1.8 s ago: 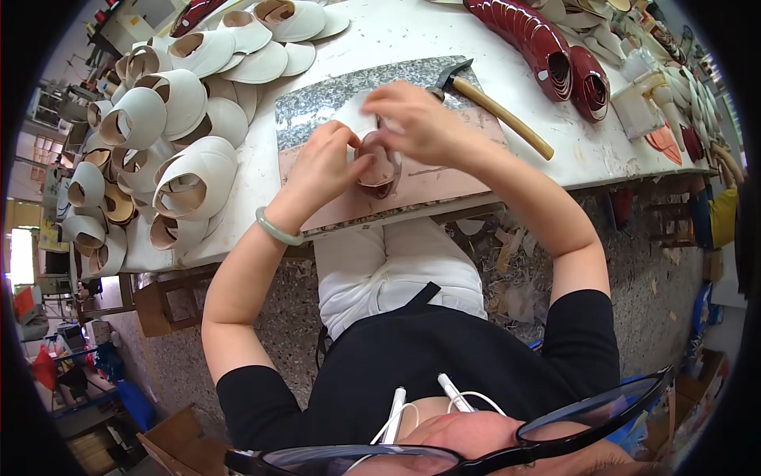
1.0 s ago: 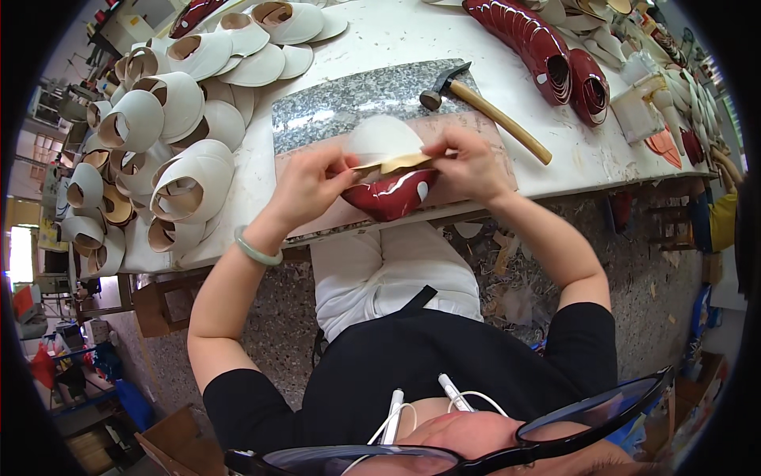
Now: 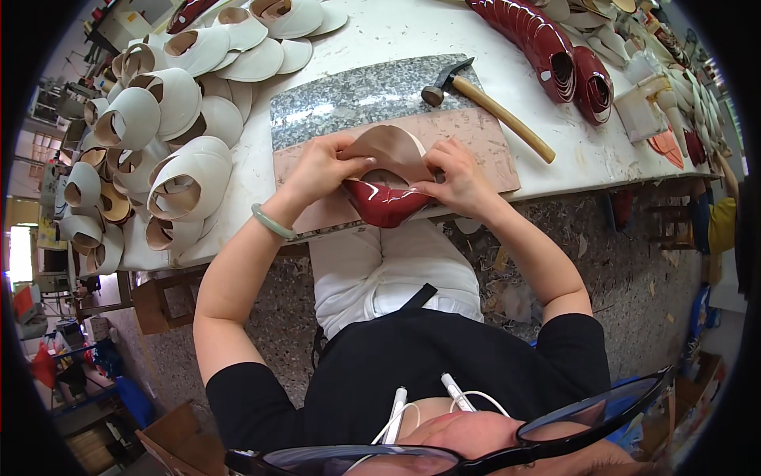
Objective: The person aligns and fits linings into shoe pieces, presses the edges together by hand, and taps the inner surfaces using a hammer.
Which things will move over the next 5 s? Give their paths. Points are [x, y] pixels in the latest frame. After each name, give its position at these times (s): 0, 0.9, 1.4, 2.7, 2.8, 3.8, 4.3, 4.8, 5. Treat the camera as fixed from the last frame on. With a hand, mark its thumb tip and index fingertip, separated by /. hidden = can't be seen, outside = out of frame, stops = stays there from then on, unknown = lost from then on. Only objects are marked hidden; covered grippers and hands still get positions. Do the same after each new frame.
glossy red shoe upper with beige lining: [388, 182] [387, 191] [385, 198] [360, 186] [359, 189] [353, 189] [336, 177] [337, 189] [332, 184]
left hand: [372, 163]/[373, 156] [386, 166]/[368, 167] [365, 175]/[347, 178] [332, 171]/[330, 158] [329, 170]/[330, 156] [314, 164]/[302, 144] [292, 170]/[297, 133] [287, 178]/[289, 143] [284, 183]/[287, 154]
right hand: [417, 191]/[427, 168] [415, 172]/[404, 139] [405, 180]/[381, 167] [370, 179]/[355, 166] [364, 180]/[349, 171] [362, 193]/[334, 185] [336, 166]/[326, 158] [328, 168]/[321, 152] [326, 170]/[317, 156]

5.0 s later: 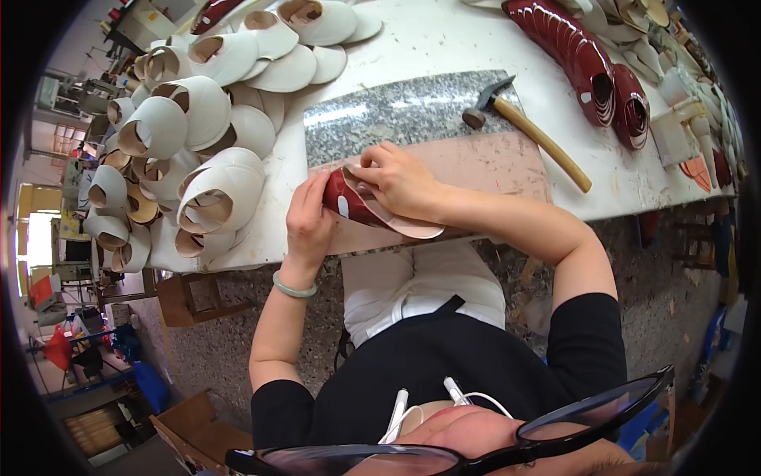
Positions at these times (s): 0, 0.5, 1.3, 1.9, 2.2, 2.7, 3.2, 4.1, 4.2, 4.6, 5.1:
glossy red shoe upper with beige lining: [371, 205] [369, 177] [378, 170] [392, 165] [386, 158] [386, 184] [389, 195] [356, 144] [355, 152] [344, 189] [350, 173]
left hand: [322, 201]/[326, 174] [323, 178]/[328, 156] [336, 168]/[342, 156] [337, 158]/[341, 149] [337, 155]/[341, 143] [344, 160]/[341, 144] [345, 163]/[343, 137] [358, 182]/[367, 168] [357, 192]/[367, 175] [360, 235]/[359, 214] [368, 231]/[369, 213]
right hand: [365, 190]/[356, 175] [365, 170]/[370, 161] [356, 181]/[350, 171] [371, 187]/[354, 176] [368, 170]/[361, 166] [361, 153]/[353, 140] [365, 145]/[353, 135] [368, 174]/[357, 167] [368, 185]/[357, 177] [372, 225]/[358, 217] [379, 222]/[375, 206]

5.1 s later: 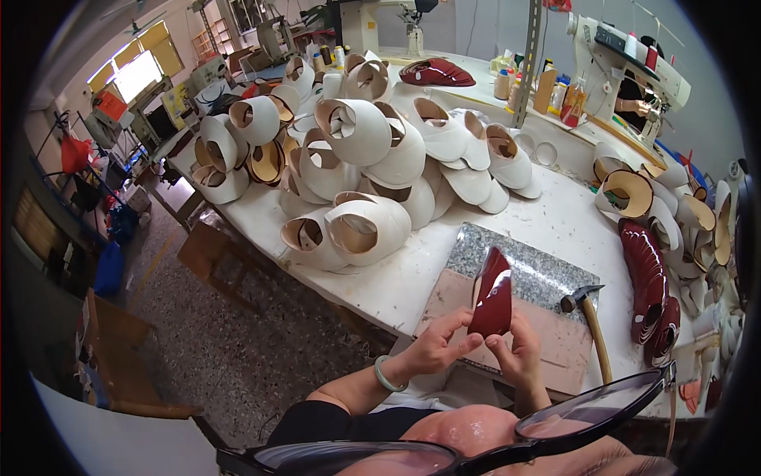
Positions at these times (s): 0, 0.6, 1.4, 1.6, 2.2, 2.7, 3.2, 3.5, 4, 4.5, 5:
glossy red shoe upper with beige lining: [491, 295] [497, 287] [561, 322] [537, 320] [503, 327] [505, 333] [506, 351] [522, 367] [557, 314] [549, 303] [546, 312]
left hand: [478, 341]/[485, 329] [485, 314]/[489, 303] [515, 310]/[520, 289] [494, 309]/[505, 291] [477, 309]/[492, 296] [477, 348]/[494, 331] [496, 366]/[500, 358] [511, 362]/[520, 359] [549, 341]/[559, 319] [541, 357]/[550, 339] [535, 328]/[537, 327]
right hand: [487, 339]/[489, 327] [494, 316]/[489, 309] [510, 327]/[514, 314] [501, 337]/[500, 317] [467, 352]/[483, 319] [508, 362]/[509, 356] [509, 385]/[516, 377] [538, 380]/[533, 367] [570, 331]/[556, 329] [549, 354]/[559, 349] [531, 353]/[535, 352]

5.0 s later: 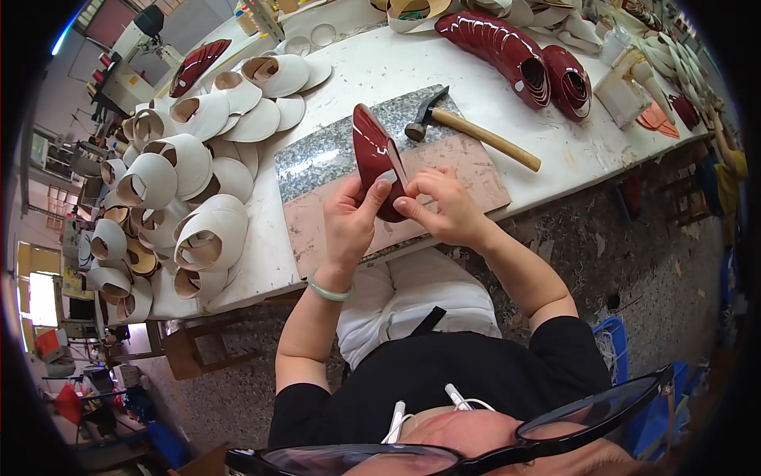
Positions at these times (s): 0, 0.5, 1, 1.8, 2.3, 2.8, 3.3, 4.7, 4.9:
glossy red shoe upper with beige lining: [378, 161] [371, 168] [359, 184] [370, 175] [329, 187] [289, 241] [290, 261] [538, 63] [525, 72]
wooden-handled hammer: [476, 132] [458, 112] [421, 138] [426, 180] [396, 190] [375, 208] [365, 222] [435, 156] [435, 156]
left hand: [380, 184]/[387, 180] [358, 181]/[351, 156] [337, 167]/[339, 162] [340, 174]/[342, 161] [312, 219]/[305, 213] [311, 262]/[293, 245] [295, 275]/[262, 275] [208, 447]/[163, 443] [189, 442]/[186, 464]
right hand: [401, 207]/[408, 202] [451, 122]/[456, 107] [392, 150]/[370, 129] [398, 191]/[368, 173] [370, 200]/[341, 191] [351, 219]/[318, 212] [343, 235]/[309, 229] [546, 114]/[548, 105] [530, 117]/[536, 108]

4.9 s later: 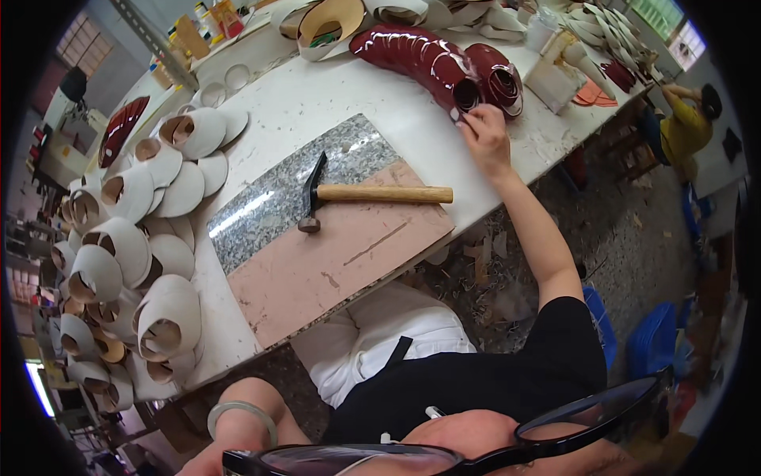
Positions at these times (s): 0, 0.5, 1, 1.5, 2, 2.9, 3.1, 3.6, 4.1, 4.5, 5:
wooden-handled hammer: [371, 194] [357, 187] [391, 154] stops
red shoe upper with white-backed lining: [168, 315] [168, 315] [168, 315] [195, 254] [332, 241] [289, 257] [296, 245] [279, 256] [292, 260] [270, 278] [270, 210]
right hand: [463, 126]/[468, 116] [385, 199]/[371, 177] [233, 282]/[214, 264] [177, 240]/[156, 228] [344, 303]/[319, 275] [304, 276]/[284, 274] [318, 238]/[292, 229] [311, 205]/[293, 202] [318, 182]/[306, 179] [286, 303]/[273, 290] [322, 259]/[316, 259]

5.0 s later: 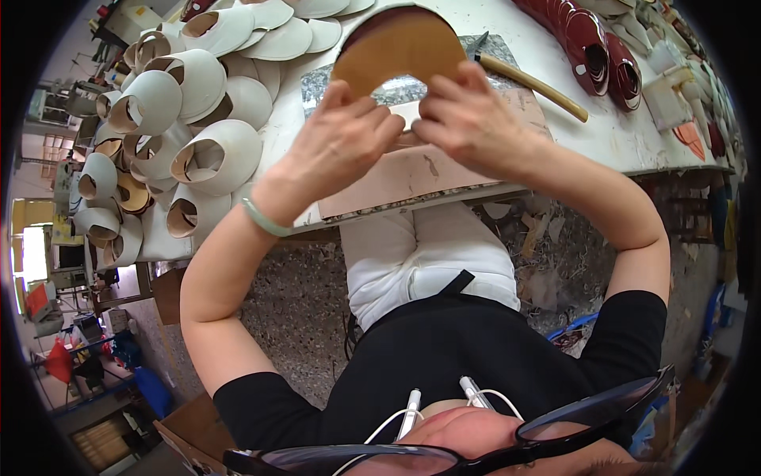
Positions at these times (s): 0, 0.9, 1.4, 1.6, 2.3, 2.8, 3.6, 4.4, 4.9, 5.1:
red shoe upper with white-backed lining: [398, 71] [403, 120] [396, 130] [413, 147] [396, 109] [391, 110] [352, 124] [356, 133] [368, 135] [405, 146]
left hand: [388, 140]/[380, 140] [390, 167]/[377, 161] [404, 161]/[394, 159] [388, 157]/[410, 144] [399, 151]/[394, 151] [394, 152]/[384, 152] [367, 156]/[360, 156] [347, 156]/[336, 155] [248, 51]/[255, 42] [403, 157]/[383, 146]
right hand: [434, 141]/[429, 138] [419, 167]/[433, 156] [427, 162]/[420, 156] [478, 161]/[474, 135] [453, 177]/[455, 173] [437, 172]/[442, 173] [406, 180]/[411, 175] [387, 173]/[390, 169] [415, 134]/[404, 147] [435, 120]/[425, 110]

